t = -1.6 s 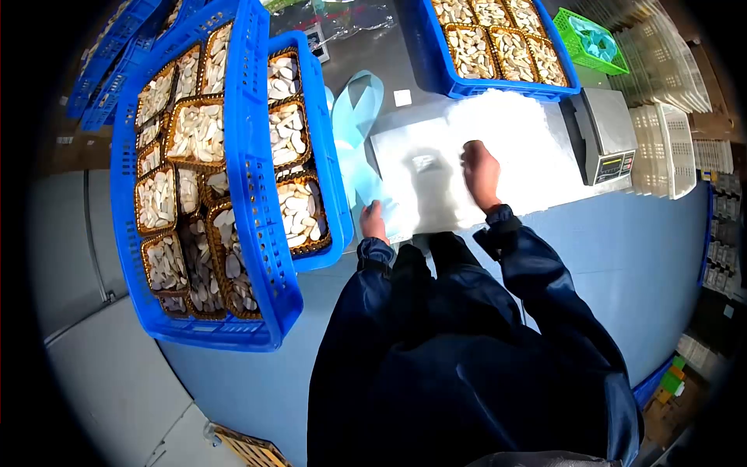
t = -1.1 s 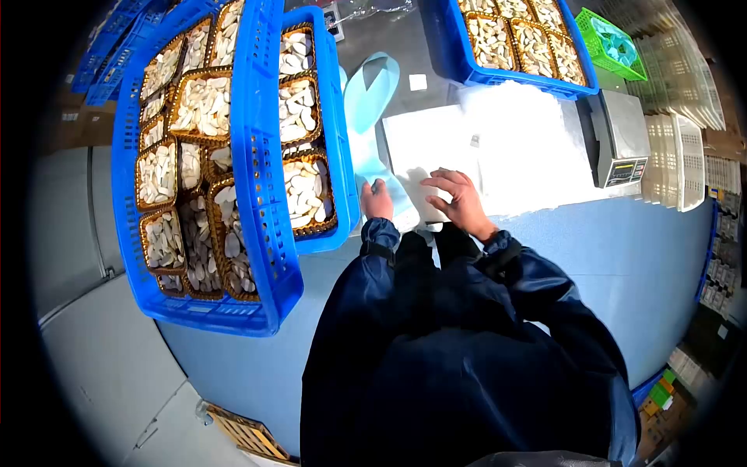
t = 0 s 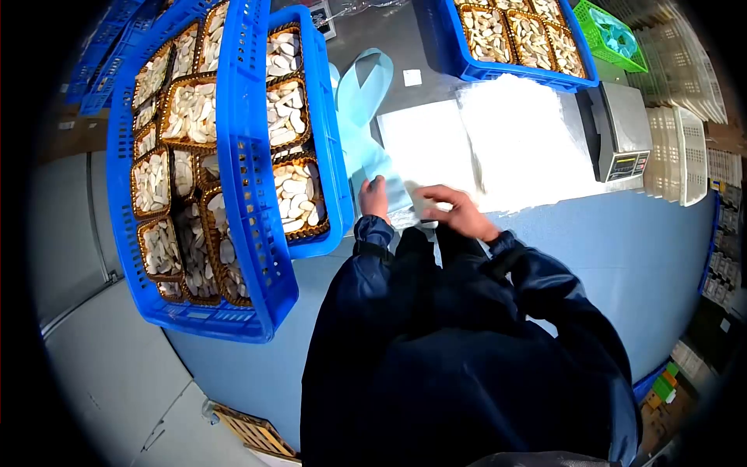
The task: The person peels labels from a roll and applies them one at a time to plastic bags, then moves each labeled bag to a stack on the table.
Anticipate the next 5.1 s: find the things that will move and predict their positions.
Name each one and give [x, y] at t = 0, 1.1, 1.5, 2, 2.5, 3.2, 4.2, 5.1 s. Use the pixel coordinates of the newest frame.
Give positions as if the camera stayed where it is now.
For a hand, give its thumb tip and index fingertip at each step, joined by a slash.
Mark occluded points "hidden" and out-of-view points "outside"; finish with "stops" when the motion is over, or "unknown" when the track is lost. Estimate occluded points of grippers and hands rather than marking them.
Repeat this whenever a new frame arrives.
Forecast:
clear plastic bag: [426, 158] [426, 158] [426, 158] [426, 158] [428, 158] [507, 143] [521, 139] [521, 139]
small white printed label: hidden [423, 166] [425, 162] [428, 163] [432, 162] [494, 136] hidden hidden
left hand: [375, 171]/[370, 174] [382, 179]/[384, 181] [381, 179]/[383, 180] [380, 179]/[377, 181] [380, 177]/[379, 179] [376, 175]/[372, 176] [367, 181]/[363, 181] [386, 177]/[387, 182]
right hand: [428, 209]/[421, 192] [433, 154]/[435, 151] [433, 161]/[433, 143] [452, 139]/[466, 120] [464, 134]/[469, 136] [528, 125]/[538, 125] [437, 157]/[436, 156] [432, 157]/[443, 132]

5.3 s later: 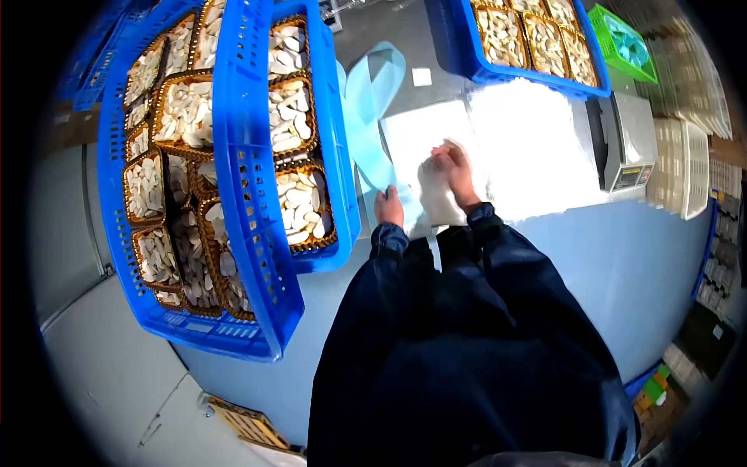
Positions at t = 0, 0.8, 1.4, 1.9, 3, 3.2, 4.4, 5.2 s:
light blue label backing strip: [366, 121] [363, 125] [364, 131] [364, 138] [361, 127] stops
clear plastic bag: [431, 160] [474, 158] [533, 151] [533, 151] [533, 151] [533, 151] hidden hidden
clear plastic bag: hidden hidden [428, 164] [428, 164] [428, 164] [428, 164] [524, 153] [533, 149]
small white printed label: [428, 167] [473, 151] hidden hidden hidden hidden hidden hidden
small white printed label: hidden hidden hidden [401, 230] [427, 169] [426, 173] hidden hidden
left hand: [388, 181]/[389, 185] [378, 180]/[386, 182] [379, 177]/[384, 180] [390, 199]/[394, 200] [387, 187]/[391, 188] [388, 187]/[390, 186] [376, 183]/[380, 194] [380, 195]/[383, 201]
right hand: [439, 156]/[442, 137] [507, 133]/[506, 137] [412, 218]/[406, 200] [418, 218]/[415, 211] [429, 166]/[432, 156] [433, 169]/[445, 142] [543, 135]/[568, 125] [423, 203]/[423, 197]

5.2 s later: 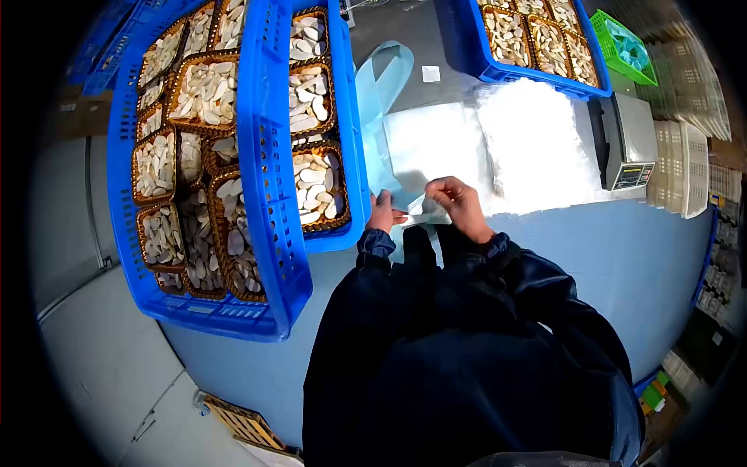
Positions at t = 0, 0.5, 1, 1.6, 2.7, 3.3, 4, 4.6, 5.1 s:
light blue label backing strip: [373, 121] [375, 121] [374, 119] [375, 120] [374, 118] [378, 138] [376, 149] [396, 170] [391, 221]
clear plastic bag: [437, 158] [437, 158] [437, 158] [437, 158] [437, 158] [433, 163] [436, 161] [537, 146] [537, 146]
small white printed label: [417, 204] [425, 161] [441, 164] [433, 161] hidden [422, 169] [438, 166] hidden hidden
left hand: [388, 185]/[392, 192] [390, 181]/[392, 180] [387, 174]/[383, 171] [396, 182]/[397, 177] [393, 186]/[393, 181] [390, 212]/[387, 215] [373, 229]/[371, 225] [388, 232]/[386, 224] [378, 274]/[382, 262]
right hand: [432, 191]/[432, 186] [434, 154]/[438, 149] [450, 160]/[451, 157] [436, 158]/[440, 149] [465, 151]/[478, 146] [464, 153]/[472, 147] [474, 155]/[472, 153] [481, 257]/[477, 222] [482, 276]/[485, 252]

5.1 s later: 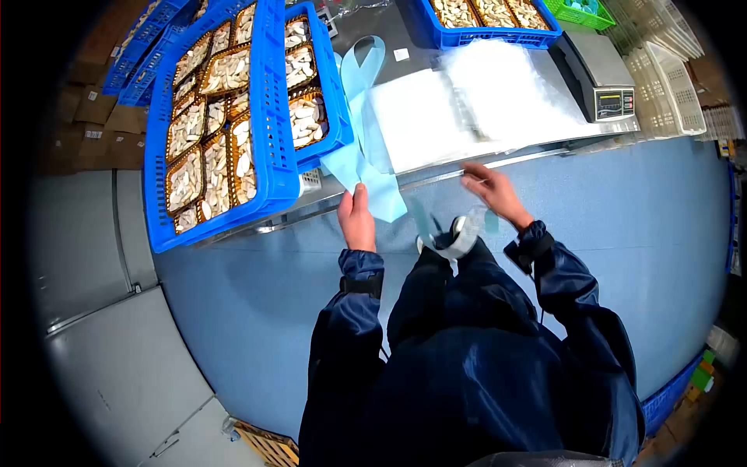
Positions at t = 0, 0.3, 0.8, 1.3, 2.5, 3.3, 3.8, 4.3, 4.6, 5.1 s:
light blue label backing strip: [364, 134] [367, 137] [374, 133] [360, 111] [359, 92] [362, 100] [360, 95] [362, 98] stops
small white printed label: hidden hidden hidden [388, 190] [442, 109] [432, 109] [417, 113] [412, 118] [410, 114] [435, 102]
left hand: [359, 182]/[365, 179] [359, 177]/[367, 174] [391, 173]/[395, 171] [375, 170]/[373, 168] [359, 155]/[346, 155] [366, 159]/[362, 156] [369, 144]/[381, 143] [378, 140]/[389, 140] stops
right hand: [466, 187]/[466, 168] [414, 225]/[402, 211] [429, 208]/[422, 207] [399, 188]/[393, 177] [454, 100]/[451, 102] [447, 95]/[438, 104] [424, 106]/[424, 104] [416, 110]/[418, 105] [414, 112]/[416, 94] [428, 102]/[439, 91]

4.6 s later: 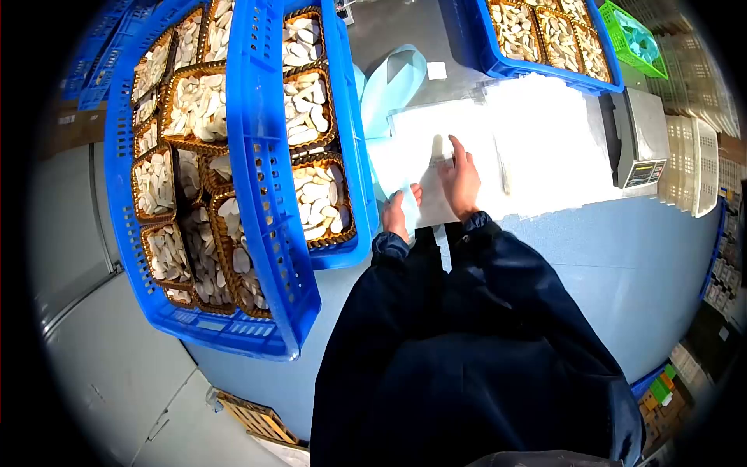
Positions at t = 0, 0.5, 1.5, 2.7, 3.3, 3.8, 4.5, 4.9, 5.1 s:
clear plastic bag: [444, 160] [444, 160] [527, 147] [550, 145] stops
small white printed label: [441, 166] [473, 156] [529, 139] hidden hidden hidden hidden hidden hidden
small white printed label: hidden hidden hidden [470, 158] [439, 167] [435, 165] [434, 166] [433, 168] hidden
left hand: [400, 187]/[412, 184] [399, 187]/[412, 184] [388, 191]/[392, 188] [396, 182]/[395, 180] [390, 184]/[390, 180] [399, 185]/[400, 182] [399, 184]/[401, 183] [397, 185]/[397, 182] [392, 179]/[387, 178]
right hand: [445, 164]/[453, 141] [464, 152]/[479, 139] [556, 130]/[561, 133] [485, 153]/[478, 151] [445, 162]/[444, 159] [436, 161]/[441, 146] [466, 151]/[484, 144] [481, 152]/[484, 154] [478, 157]/[480, 161]

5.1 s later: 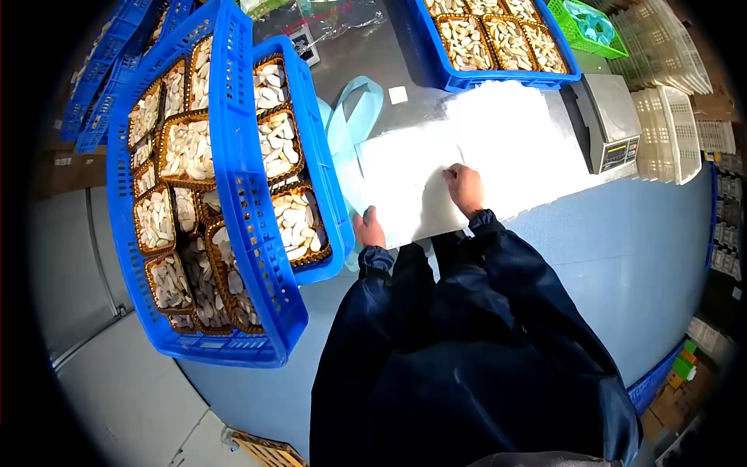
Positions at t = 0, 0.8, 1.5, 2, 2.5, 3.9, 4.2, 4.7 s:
clear plastic bag: [412, 183] [513, 146] [513, 146] [513, 146] [513, 146] hidden hidden hidden
small white printed label: hidden [395, 234] [423, 178] [421, 174] [421, 176] [421, 176] hidden hidden
left hand: [370, 202]/[366, 202] [364, 193]/[362, 197] [383, 194]/[380, 196] [385, 191]/[385, 193] [385, 194]/[383, 196] [371, 191]/[372, 191] [370, 195]/[367, 197] [374, 198]/[378, 199]
right hand: [445, 169]/[448, 173] [405, 229]/[397, 214] [432, 168]/[433, 167] [424, 172]/[427, 161] [441, 152]/[450, 133] [472, 161]/[477, 142] [459, 172]/[462, 153] [445, 185]/[429, 176]

